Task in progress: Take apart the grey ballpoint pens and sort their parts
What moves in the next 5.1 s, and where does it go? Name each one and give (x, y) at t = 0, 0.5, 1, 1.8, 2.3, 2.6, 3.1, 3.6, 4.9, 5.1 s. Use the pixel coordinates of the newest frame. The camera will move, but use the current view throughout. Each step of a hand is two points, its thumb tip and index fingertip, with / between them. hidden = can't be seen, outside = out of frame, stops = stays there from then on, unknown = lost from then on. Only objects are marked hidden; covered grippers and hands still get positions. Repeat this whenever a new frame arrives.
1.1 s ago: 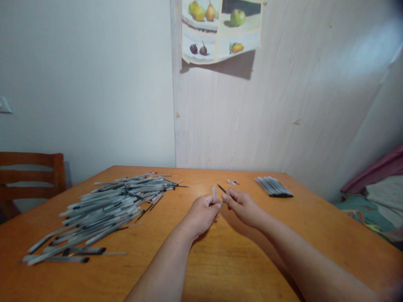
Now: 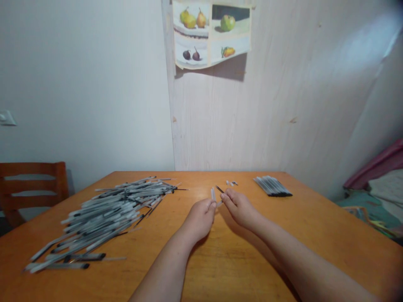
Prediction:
grey ballpoint pen: (217, 206) (217, 206) (202, 198) (197, 205) (197, 206) (197, 206) (198, 205) (196, 201) (194, 195) (195, 195)
small grey pen tip cone: (232, 184) (232, 184) (232, 184) hidden hidden hidden hidden (220, 189) (210, 205) (210, 205)
left hand: (217, 205)/(218, 216) (217, 209)/(215, 218) (205, 196)/(206, 201) (199, 197)/(200, 199) (200, 196)/(200, 200) (200, 196)/(200, 199) (200, 197)/(200, 199) (196, 194)/(197, 195) (192, 188)/(191, 191) (193, 189)/(193, 192)
right hand: (222, 196)/(226, 204) (222, 194)/(228, 204) (241, 180)/(243, 190) (235, 180)/(235, 182) (227, 183)/(227, 184) (226, 187)/(226, 187) (224, 186)/(224, 185) (221, 188)/(221, 192) (212, 205)/(214, 206) (211, 204)/(214, 206)

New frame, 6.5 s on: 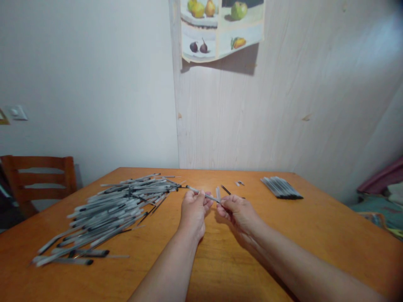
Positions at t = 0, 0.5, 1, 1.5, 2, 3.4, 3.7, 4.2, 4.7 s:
grey ballpoint pen: (204, 195) (202, 194) (205, 194) (213, 196) (216, 198) (282, 179) (282, 181) (285, 183) (286, 184)
left hand: (204, 190)/(202, 192) (202, 187)/(199, 190) (207, 189)/(204, 186) (214, 198)/(218, 194) (215, 202)/(218, 197) (209, 199)/(208, 194) stops
right hand: (220, 201)/(223, 202) (219, 202)/(220, 204) (222, 199)/(223, 202) (230, 190)/(230, 193) (227, 193)/(228, 197) (293, 188)/(290, 192) (291, 189)/(289, 192) (290, 191)/(290, 194) (289, 194)/(288, 197)

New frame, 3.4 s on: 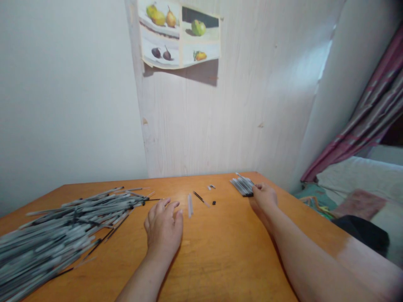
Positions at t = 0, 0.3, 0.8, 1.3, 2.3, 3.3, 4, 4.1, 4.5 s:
translucent grey pen barrel: (189, 206) (189, 206) (189, 206) (189, 206) (189, 206) (189, 206) (188, 218) (188, 220) (188, 228)
left hand: (178, 211)/(178, 205) (178, 211)/(178, 206) (178, 212)/(178, 208) (179, 212)/(179, 208) (177, 212)/(178, 208) (178, 216)/(180, 212) (182, 225)/(191, 218) (182, 225)/(191, 221) (183, 226)/(189, 226)
right hand: (255, 187)/(254, 191) (253, 188)/(253, 191) (253, 190)/(254, 193) (252, 193)/(252, 196) (252, 186)/(251, 187) (192, 224)/(193, 222) (207, 205)/(205, 206) (213, 202)/(213, 203) (210, 207)/(212, 209)

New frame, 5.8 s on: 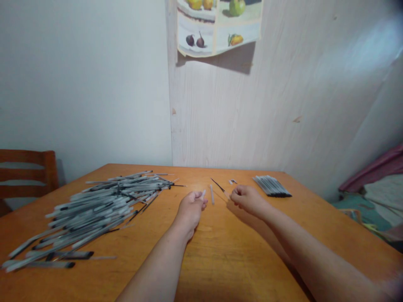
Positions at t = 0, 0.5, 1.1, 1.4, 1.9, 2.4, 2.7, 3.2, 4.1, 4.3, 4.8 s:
translucent grey pen barrel: (202, 196) (204, 203) (205, 204) (209, 206) (212, 208) (213, 212) (211, 215) (209, 214) stops
black ink refill: (220, 187) (209, 192) (211, 189) (228, 178) (235, 181) (231, 188) (221, 198) (211, 210) hidden hidden hidden
left hand: (207, 195)/(207, 196) (208, 191)/(207, 187) (205, 189)/(207, 187) (213, 194)/(214, 190) (220, 201)/(220, 200) (223, 206)/(223, 206) (221, 204)/(221, 203) (219, 200)/(219, 199) stops
right hand: (233, 198)/(236, 202) (224, 202)/(226, 203) (220, 190)/(221, 188) (244, 170)/(247, 171) (249, 166)/(253, 167) (242, 171)/(246, 169) (228, 182)/(230, 183) (222, 191)/(217, 196) (241, 199)/(237, 198) (241, 200)/(238, 200) (234, 201)/(235, 203)

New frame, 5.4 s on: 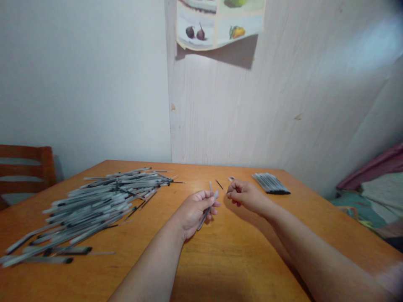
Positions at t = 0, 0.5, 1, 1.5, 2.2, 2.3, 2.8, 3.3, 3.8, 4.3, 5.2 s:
small black pen end cap: (228, 193) (227, 194) (225, 196) (225, 197) stops
left hand: (218, 199)/(217, 200) (222, 204)/(221, 205) (223, 206)/(222, 206) (223, 206)/(222, 207) (224, 205)/(222, 207) (224, 206)/(222, 207) (223, 206)/(224, 206) (222, 204)/(222, 207) (225, 203)/(222, 206) stops
right hand: (229, 196)/(230, 196) (230, 196)/(227, 193) (228, 198)/(227, 195) (228, 199)/(226, 196) (225, 195)/(228, 200) (224, 195)/(228, 201) (221, 192)/(229, 206) (223, 193)/(228, 200) (224, 187)/(231, 203) (221, 191)/(231, 205) (223, 193)/(229, 204)

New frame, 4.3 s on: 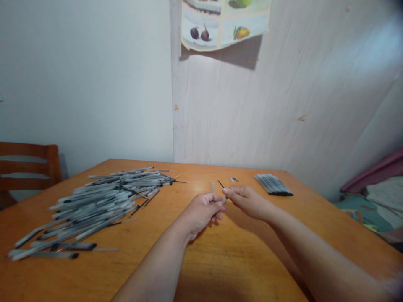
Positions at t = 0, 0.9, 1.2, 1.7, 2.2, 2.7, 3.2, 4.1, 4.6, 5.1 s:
translucent grey pen barrel: (215, 210) (215, 210) (215, 210) (215, 209) (215, 211) (215, 207) (212, 210) (217, 207) (197, 196) (196, 198)
small black pen end cap: (227, 197) (227, 198) (227, 198) (227, 199) (227, 199) (223, 196) (223, 191) (226, 186) (193, 177) (189, 182)
left hand: (227, 202)/(224, 207) (227, 202)/(225, 209) (226, 203)/(224, 207) (225, 205)/(224, 208) (224, 203)/(223, 212) (222, 201)/(222, 205) (222, 197)/(223, 202) (224, 198)/(221, 201) (199, 187)/(199, 189) (197, 190)/(196, 192)
right hand: (224, 191)/(234, 205) (226, 193)/(232, 204) (224, 191)/(234, 205) (223, 193)/(233, 205) (226, 193)/(233, 205) (222, 189)/(229, 201) (223, 189)/(224, 198) (227, 183)/(227, 190) (246, 179)/(245, 183) (246, 184)/(244, 187)

